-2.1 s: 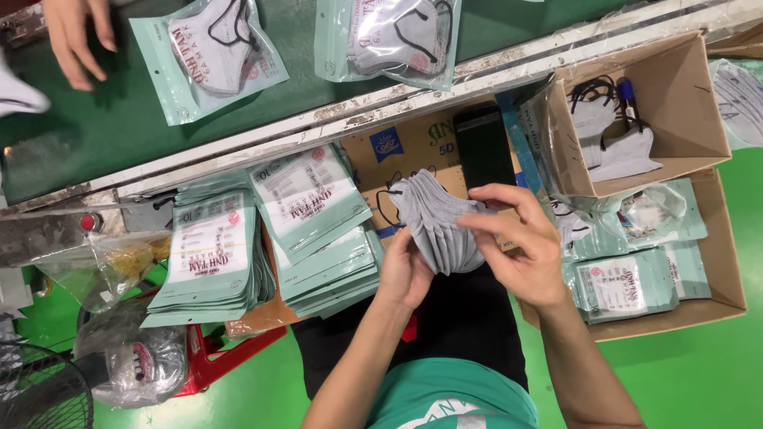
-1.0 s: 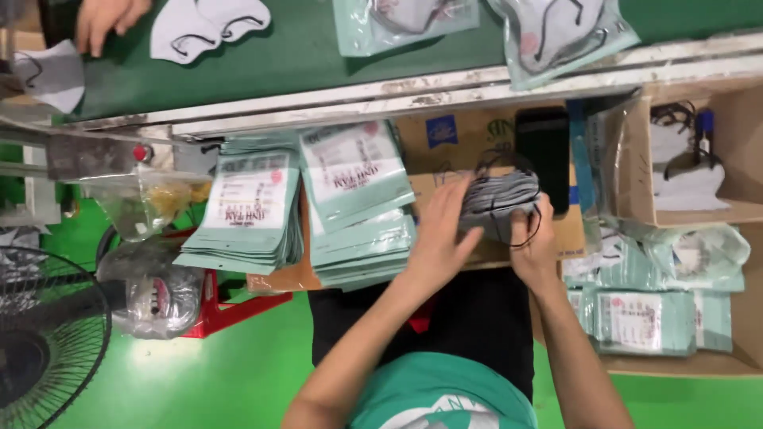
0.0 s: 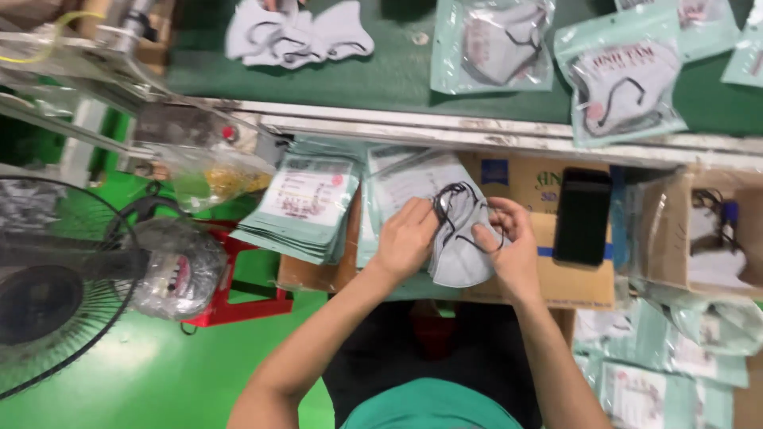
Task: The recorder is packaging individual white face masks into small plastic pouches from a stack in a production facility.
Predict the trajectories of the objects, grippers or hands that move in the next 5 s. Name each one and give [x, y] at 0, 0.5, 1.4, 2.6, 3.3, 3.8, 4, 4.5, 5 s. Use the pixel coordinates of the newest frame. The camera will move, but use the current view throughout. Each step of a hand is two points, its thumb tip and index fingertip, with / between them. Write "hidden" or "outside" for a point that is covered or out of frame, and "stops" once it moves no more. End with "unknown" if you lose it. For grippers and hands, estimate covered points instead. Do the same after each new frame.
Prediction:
stack of white face masks: [460, 236] [478, 242] [488, 199] [550, 316] [626, 228] outside hidden hidden hidden
mint green plastic pouch: [420, 191] [462, 157] [494, 202] [536, 300] [617, 230] outside outside hidden hidden
mint green plastic pouch: hidden [402, 180] [402, 180] [402, 180] [402, 180] [402, 180] [402, 180] [410, 177] [420, 180]
small stack of mint green pouches: [387, 191] [387, 191] [387, 191] [387, 191] [387, 191] [387, 191] [387, 191] [411, 181] [421, 183]
left hand: [431, 227]/[434, 219] [467, 245]/[457, 228] [494, 270]/[495, 266] [501, 270]/[509, 260] [568, 267]/[570, 225] [726, 340]/[738, 315] [682, 334]/[685, 297] [376, 211]/[349, 186] [369, 209]/[360, 193]
right hand: [474, 230]/[486, 207] [505, 230]/[512, 221] [517, 263]/[518, 248] [606, 274]/[608, 277] [665, 239]/[679, 240] [578, 205]/[583, 188] [534, 224]/[530, 208] [459, 180]/[463, 168] [455, 183]/[463, 171]

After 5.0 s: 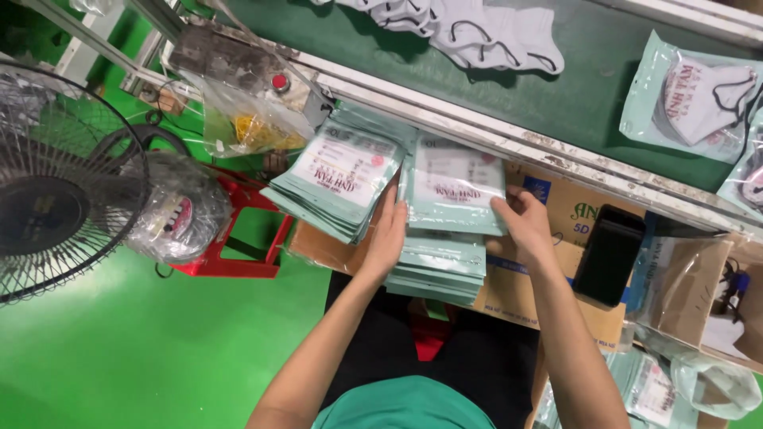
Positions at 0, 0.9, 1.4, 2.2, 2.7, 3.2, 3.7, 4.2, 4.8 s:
stack of white face masks: [465, 30] [471, 16] [487, 3] [616, 14] [595, 137] [578, 265] [586, 279] [570, 259] [498, 244]
left hand: [405, 206]/[394, 186] [375, 27]/outside [469, 58]/outside [462, 47]/outside [542, 116]/[547, 108] [546, 293]/[543, 225] [558, 302]/[552, 236] [488, 246]/[497, 230] [486, 220]/[482, 215]
right hand: [494, 202]/[501, 191] [568, 35]/[605, 13] outside [580, 47]/[598, 19] [575, 163]/[615, 86] [554, 283]/[634, 224] [553, 301]/[622, 247] [592, 278]/[601, 263] [519, 242]/[528, 222]

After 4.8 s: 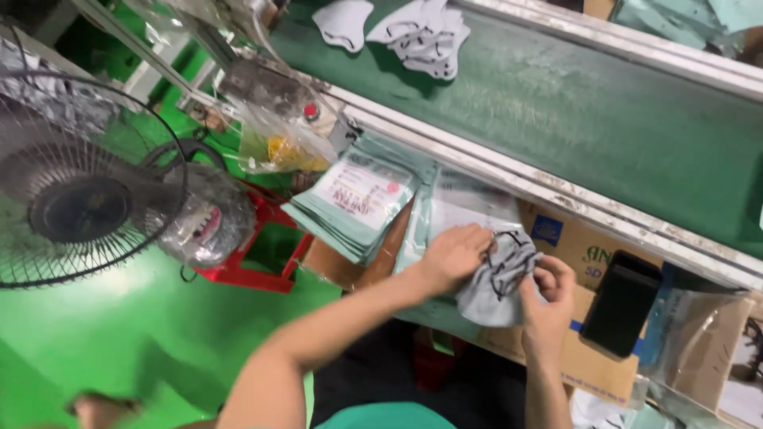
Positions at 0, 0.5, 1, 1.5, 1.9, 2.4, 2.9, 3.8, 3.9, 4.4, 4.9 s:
stack of white face masks: [501, 278] [519, 266] [513, 259] [521, 242] [523, 247] [591, 318] [569, 347] outside outside stops
mint green plastic pouch: [471, 214] [503, 221] [489, 224] [489, 217] [524, 253] [548, 314] [551, 337] outside outside stops
stack of white face masks: [423, 36] [423, 36] [423, 36] [423, 36] [423, 36] [423, 36] [423, 36] [444, 28] [445, 19] [629, 289] [608, 334]
left hand: [489, 251]/[486, 246] [513, 287]/[511, 279] [502, 271]/[499, 255] [485, 272]/[493, 262] [530, 366]/[530, 369] [493, 284]/[511, 274] [509, 295]/[517, 291] [460, 88]/[460, 11] [457, 64]/[468, 16] [589, 299]/[627, 274] [561, 340]/[574, 274]
right hand: [523, 278]/[535, 260] [540, 275]/[555, 270] [536, 283]/[551, 267] [526, 291]/[519, 278] [538, 303]/[536, 302] [607, 316]/[646, 310] [590, 319]/[593, 322] [701, 198]/[757, 166] [641, 223]/[682, 190] [590, 291]/[631, 250] [564, 337]/[641, 298]

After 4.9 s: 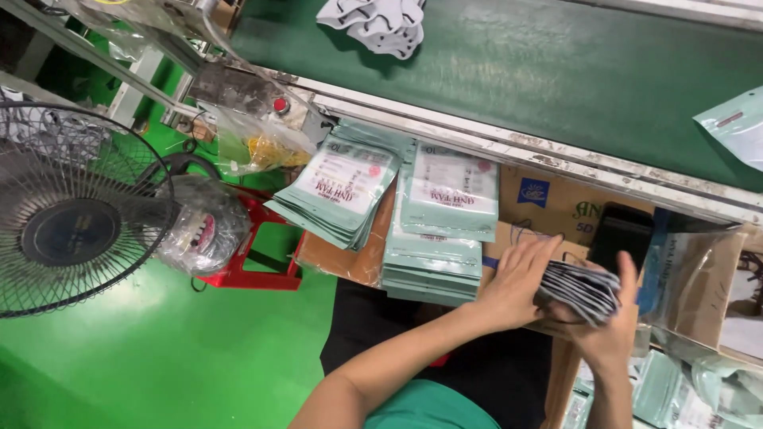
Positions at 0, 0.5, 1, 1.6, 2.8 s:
stack of white face masks: [581, 290] [573, 292] [563, 266] [482, 242] [481, 240]
left hand: [548, 305]/[553, 238] [558, 315]/[560, 239] [502, 257]/[506, 224] [457, 219]/[462, 209] [473, 243]/[466, 220]
right hand: [550, 301]/[620, 253] [538, 310]/[628, 260] [580, 275]/[582, 262] [511, 236]/[513, 220] [508, 273]/[504, 261]

